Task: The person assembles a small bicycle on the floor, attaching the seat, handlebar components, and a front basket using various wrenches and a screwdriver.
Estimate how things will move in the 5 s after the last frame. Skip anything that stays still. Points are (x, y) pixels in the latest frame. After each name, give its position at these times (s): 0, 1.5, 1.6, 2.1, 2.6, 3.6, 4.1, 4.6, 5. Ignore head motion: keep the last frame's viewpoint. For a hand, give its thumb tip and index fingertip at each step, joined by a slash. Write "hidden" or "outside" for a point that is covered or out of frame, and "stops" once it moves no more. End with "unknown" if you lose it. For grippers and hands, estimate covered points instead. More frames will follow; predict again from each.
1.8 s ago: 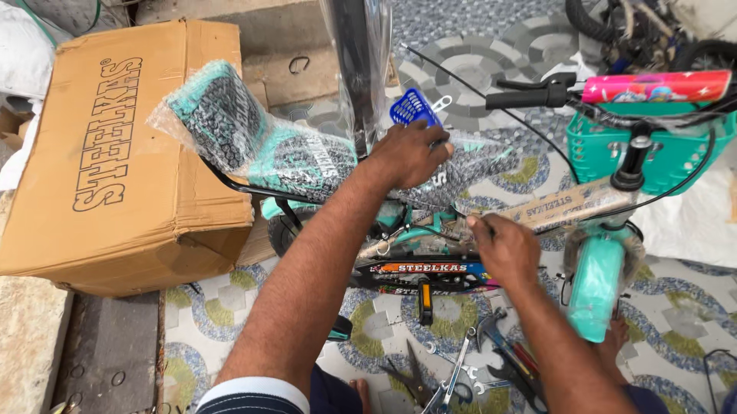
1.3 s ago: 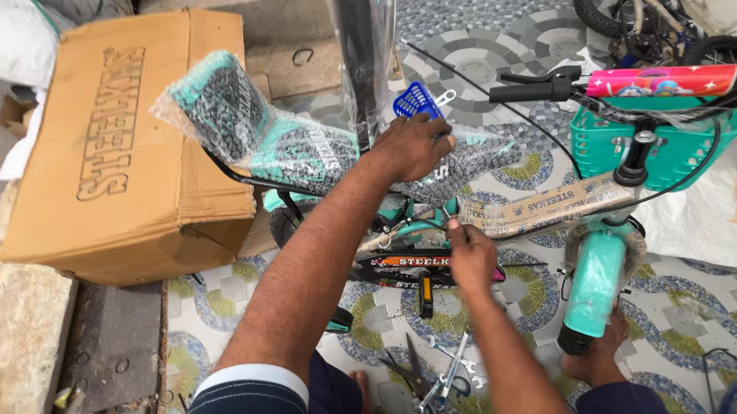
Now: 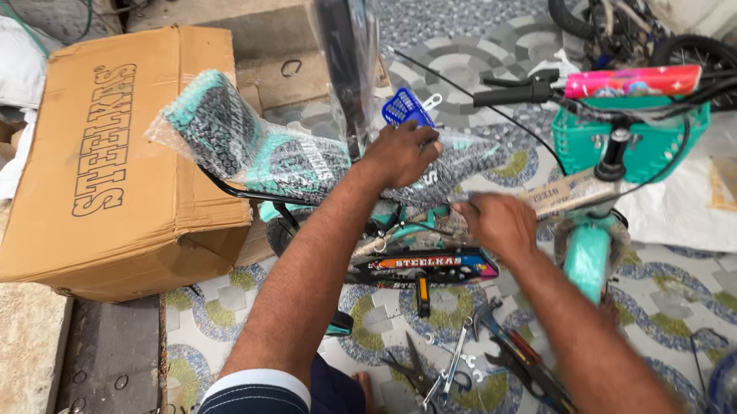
teal children's bicycle: (449, 213) (448, 213) (449, 216) (453, 213) (442, 217) (446, 215) (433, 229) (457, 205) (438, 178)
long silver wrench: (453, 204) (444, 211) (449, 216) (446, 213) (446, 206) hidden hidden (411, 383) (411, 383)
left hand: (441, 148)/(436, 134) (443, 139)/(436, 127) (444, 138)/(437, 125) (441, 140)/(436, 128) (440, 144)/(434, 131) (424, 189)/(416, 159) (341, 217)/(329, 219) (341, 149)/(329, 158) (338, 161)/(321, 145)
right hand: (456, 209)/(472, 217) (450, 209)/(456, 227) (454, 210)/(465, 222) (451, 210)/(460, 226) (448, 207)/(467, 209) (495, 314)/(501, 301) outside outside (618, 290)/(693, 244)

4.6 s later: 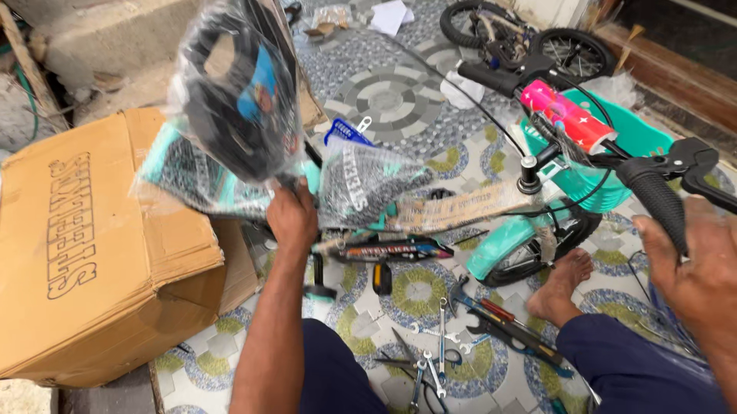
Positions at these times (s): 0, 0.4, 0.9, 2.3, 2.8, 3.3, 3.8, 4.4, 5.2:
teal children's bicycle: (415, 213) (392, 193) (373, 208) (382, 221) (361, 207) stops
long silver wrench: (417, 386) (417, 386) (417, 386) (417, 386) (417, 386) (417, 386) (438, 402) (539, 391) (571, 353)
left hand: (303, 184)/(293, 196) (304, 193)/(286, 183) (531, 248)/(504, 232) (434, 257)/(438, 282) (434, 309)/(432, 314) (431, 351)/(426, 350) (434, 354)/(429, 337) (445, 357)/(435, 346) (508, 292)/(501, 292)
right hand: (638, 228)/(678, 219) (535, 225)/(568, 179) (516, 255)/(528, 198) (472, 298)/(497, 242) (515, 327)/(522, 315) (474, 409)/(470, 403) (449, 410)/(439, 402) (529, 383)/(537, 388) (569, 359)/(570, 354)

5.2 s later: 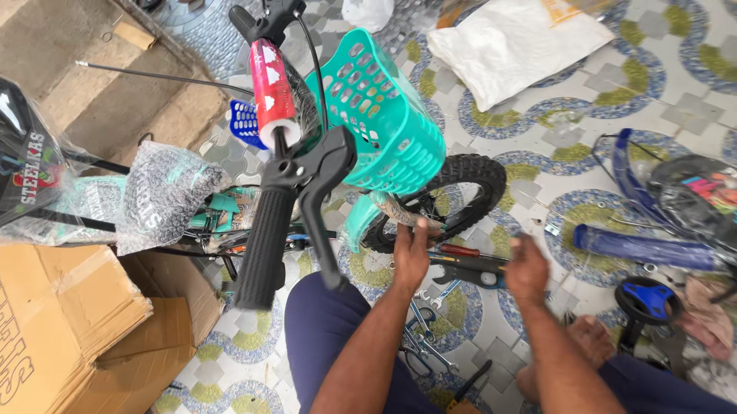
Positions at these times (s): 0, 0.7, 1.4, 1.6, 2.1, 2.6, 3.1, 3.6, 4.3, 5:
teal children's bicycle: (271, 207) (274, 210) (282, 199) (273, 219) (282, 214) (284, 220) (285, 220) (287, 218) (283, 214) (267, 211)
long silver wrench: (518, 239) (514, 239) (438, 249) (447, 262) (438, 258) (435, 256) (442, 255) (448, 253) (439, 251) (441, 253)
left hand: (423, 220)/(424, 219) (409, 249)/(408, 251) (394, 258)/(407, 250) (389, 256)/(407, 249) (398, 251)/(412, 251) (396, 253)/(411, 254) (399, 254)/(414, 253) (405, 250)/(420, 254) (406, 250)/(415, 251) (407, 248)/(425, 238)
right hand: (519, 245)/(520, 239) (507, 240)/(511, 233) (421, 249)/(430, 262) (432, 263)/(447, 260) (418, 260)/(430, 260) (417, 257)/(429, 260) (432, 261)/(449, 241) (442, 263)/(445, 261) (427, 259)/(440, 246) (424, 251)/(431, 251)

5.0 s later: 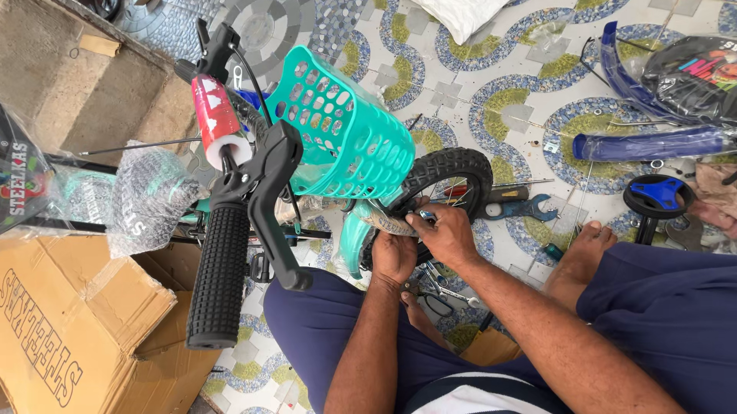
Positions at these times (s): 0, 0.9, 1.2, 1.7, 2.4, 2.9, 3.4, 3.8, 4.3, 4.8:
teal children's bicycle: (253, 201) (270, 206) (273, 209) (273, 209) (276, 209) (281, 206) (276, 211) (272, 211) (269, 212) (260, 216)
long silver wrench: (428, 216) (484, 230) (452, 172) (447, 177) (456, 171) (449, 163) (456, 167) (463, 168) (432, 170) (460, 195)
red-handled screwdriver: (484, 189) (484, 189) (484, 189) (484, 189) (484, 189) (484, 189) (484, 189) (484, 189) (484, 189) (504, 182)
left hand: (394, 216)/(411, 204) (394, 218)/(409, 217) (392, 218)/(403, 213) (390, 218)/(403, 213) (391, 217)/(401, 215) (400, 220)/(405, 226) (393, 220)/(404, 222) (396, 222)/(402, 223) (394, 221)/(401, 217) (392, 223)/(408, 212)
right hand: (409, 217)/(418, 216) (431, 231)/(450, 228) (422, 224)/(426, 220) (424, 223)/(425, 221) (417, 223)/(423, 218) (417, 225)/(425, 221) (417, 225)/(425, 219) (417, 228)/(424, 224) (416, 226)/(420, 218) (451, 208)/(460, 211)

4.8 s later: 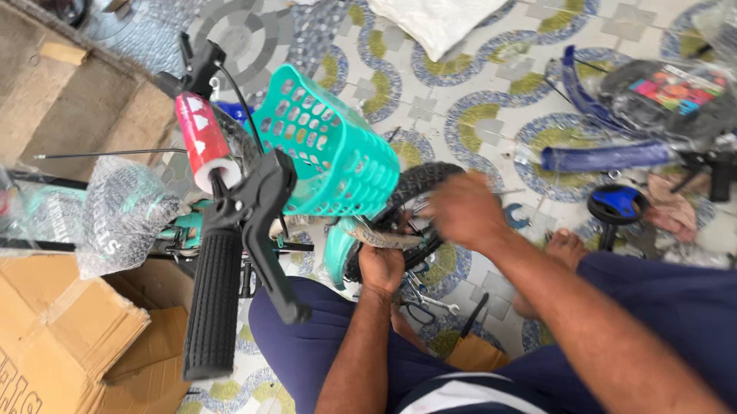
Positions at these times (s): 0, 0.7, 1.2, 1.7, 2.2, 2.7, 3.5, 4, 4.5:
teal children's bicycle: (242, 224) (250, 219) (253, 232) (262, 213) (269, 211) (265, 221) (260, 221) stops
long silver wrench: (443, 201) (462, 280) stops
red-handled screwdriver: (486, 197) (497, 183) (479, 159) (522, 169) (493, 272) (453, 272) (461, 237) (459, 211) (461, 222)
left hand: (376, 228)/(392, 218) (404, 234)/(403, 229) (403, 232)/(405, 232) (384, 242)/(386, 242) (386, 222)/(397, 216) (387, 229)/(401, 219) (386, 234)/(398, 226) (379, 233)/(401, 224) (380, 243)/(393, 229)
right hand: (435, 213)/(444, 217) (470, 194)/(471, 191) (487, 182)/(485, 169) (527, 176)/(524, 172) (481, 287)/(475, 266) (482, 306)/(473, 271) (522, 272)/(487, 233) (524, 227)/(481, 201) (534, 243)/(482, 207)

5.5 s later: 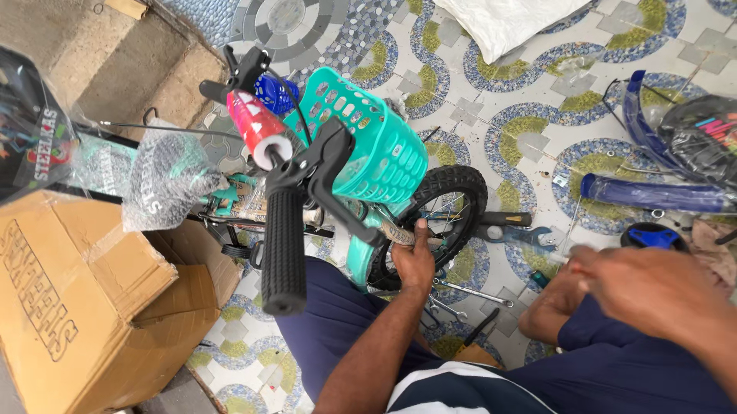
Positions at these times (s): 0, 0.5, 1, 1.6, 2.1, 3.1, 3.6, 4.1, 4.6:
teal children's bicycle: (288, 201) (275, 210) (248, 226) (271, 246) (251, 255) (180, 357) (377, 296) (482, 248) (443, 189)
red-handled screwdriver: (570, 265) (494, 242) (475, 275) stops
left hand: (423, 224)/(431, 241) (340, 251)/(333, 240) (244, 169)/(268, 159) (232, 206)/(253, 188) (216, 307)/(231, 277) (99, 384)/(165, 269) (177, 265)/(262, 173) (345, 270)/(353, 206) (405, 283)/(394, 235)
right hand: (594, 294)/(576, 271) (489, 270)/(488, 259) (439, 229)/(443, 196) (415, 307)/(420, 281) (398, 208)/(394, 206) (626, 270)/(503, 279) outside outside (728, 181)/(641, 142)

